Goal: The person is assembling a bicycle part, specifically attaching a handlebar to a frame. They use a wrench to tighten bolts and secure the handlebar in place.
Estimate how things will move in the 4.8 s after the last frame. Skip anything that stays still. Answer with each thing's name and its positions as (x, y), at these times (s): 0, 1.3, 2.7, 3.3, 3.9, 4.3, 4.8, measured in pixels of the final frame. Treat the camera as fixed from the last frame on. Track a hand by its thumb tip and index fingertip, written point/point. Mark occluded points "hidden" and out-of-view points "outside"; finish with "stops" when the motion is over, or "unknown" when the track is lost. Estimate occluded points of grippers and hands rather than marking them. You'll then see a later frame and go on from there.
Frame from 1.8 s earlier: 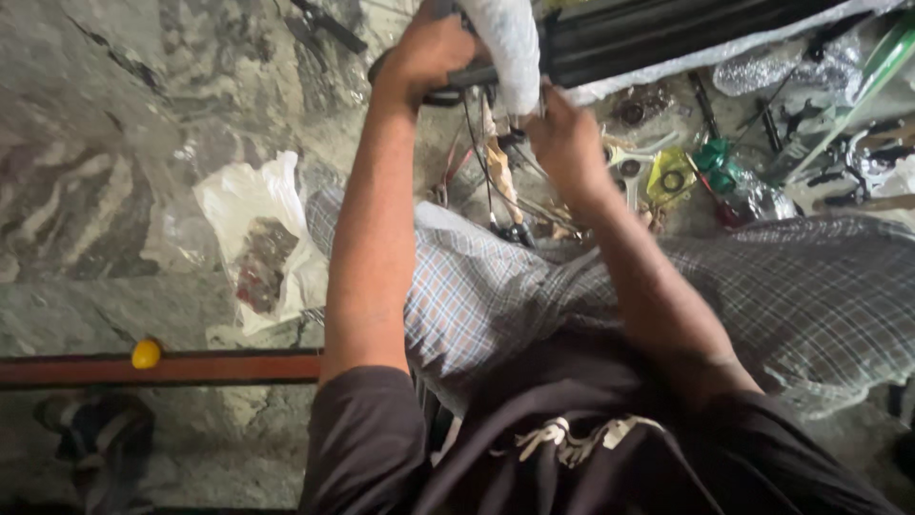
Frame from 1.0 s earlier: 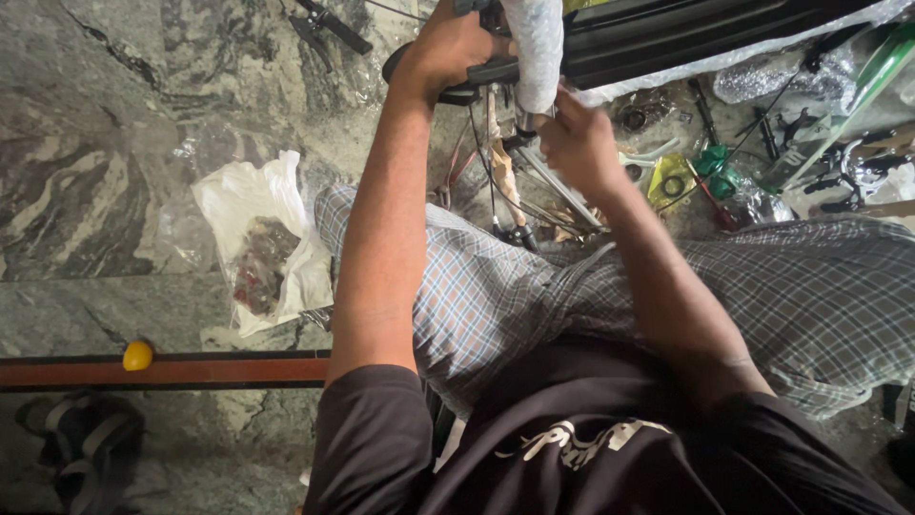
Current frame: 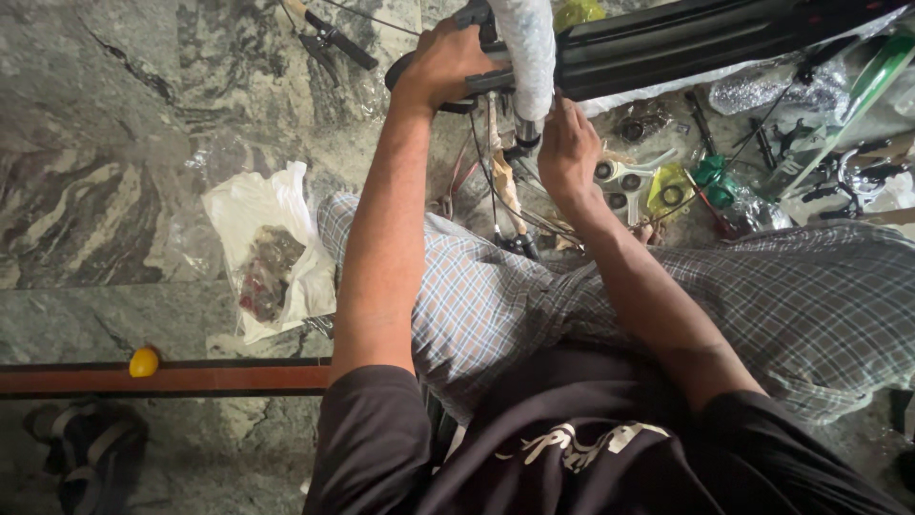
bicycle frame with bubble wrap and black mudguard: (566, 60) (576, 56) (571, 55) (563, 58) (568, 58) (562, 59) (548, 65)
left hand: (516, 65)/(491, 35) (530, 60)/(501, 26) (526, 55)/(498, 29) (520, 56)/(499, 30) (520, 60)/(495, 38) (522, 59)/(498, 30) (475, 70)/(439, 26)
right hand: (552, 115)/(553, 87) (551, 115)/(555, 80) (552, 109)/(557, 80) (558, 119)/(544, 98) (549, 112)/(557, 80) (555, 134)/(542, 107) (542, 122)/(540, 100)

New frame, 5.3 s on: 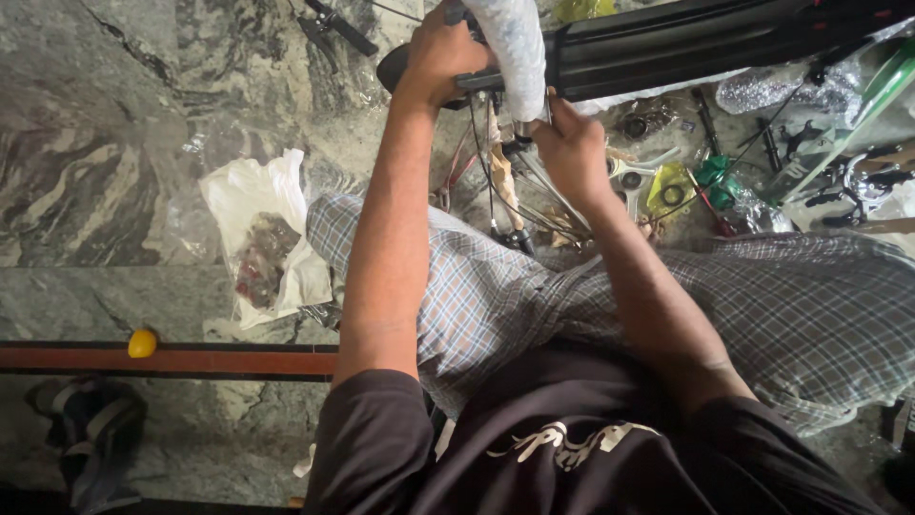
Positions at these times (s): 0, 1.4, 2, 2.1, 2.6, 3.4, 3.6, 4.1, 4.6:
bicycle frame with bubble wrap and black mudguard: (558, 60) (565, 58) (565, 58) (565, 58) (573, 56) (573, 54) (574, 58) stops
small silver wrench: (549, 106) (558, 98) (556, 95) (554, 99) (562, 93) (562, 92) (562, 96) stops
left hand: (506, 53)/(485, 19) (518, 53)/(499, 17) (519, 52)/(500, 18) (518, 52)/(500, 16) (526, 52)/(502, 13) (528, 52)/(502, 9) stops
right hand: (539, 125)/(532, 108) (553, 115)/(551, 99) (550, 112)/(557, 79) (549, 124)/(552, 85) (555, 114)/(559, 82) (555, 112)/(564, 80) (551, 113)/(559, 73) (561, 118)/(556, 108) (550, 113)/(559, 76)

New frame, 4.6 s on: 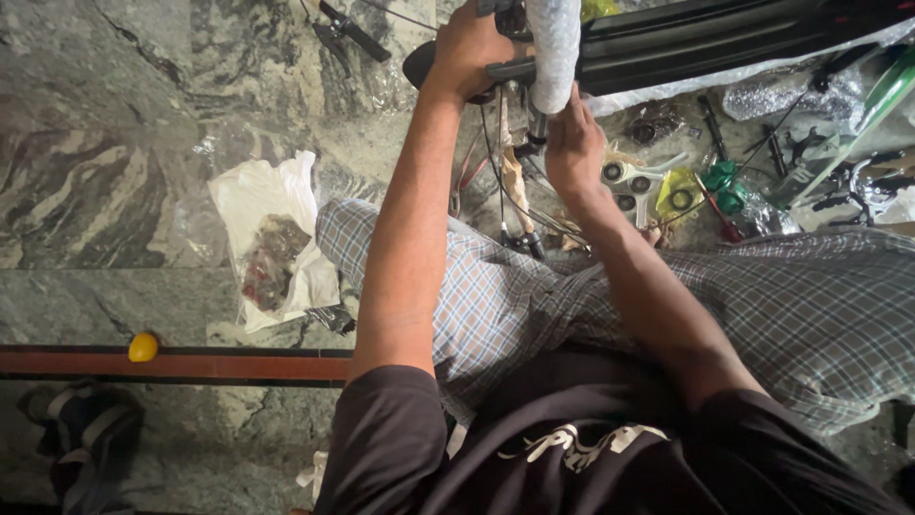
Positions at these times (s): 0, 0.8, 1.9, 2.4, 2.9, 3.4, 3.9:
bicycle frame with bubble wrap and black mudguard: (589, 54) (590, 59) (590, 53) (588, 57) (599, 49) (637, 40) (653, 24)
small silver wrench: (575, 93) (575, 96) (575, 101) (571, 158) hidden hidden hidden
long metal hand tool: (557, 177) (557, 177) (557, 177) (557, 177) (541, 145) (560, 184) (578, 176)
left hand: (543, 49)/(513, 8) (543, 47)/(515, 7) (541, 49)/(509, 6) (515, 54)/(501, 51) (535, 51)/(512, 10) (539, 48)/(515, 26) (538, 39)/(527, 27)
right hand: (558, 108)/(568, 71) (563, 118)/(564, 79) (565, 112)/(557, 130) (570, 170)/(564, 167) (555, 188)/(567, 175) (601, 207)/(604, 198) (677, 171)/(702, 169)

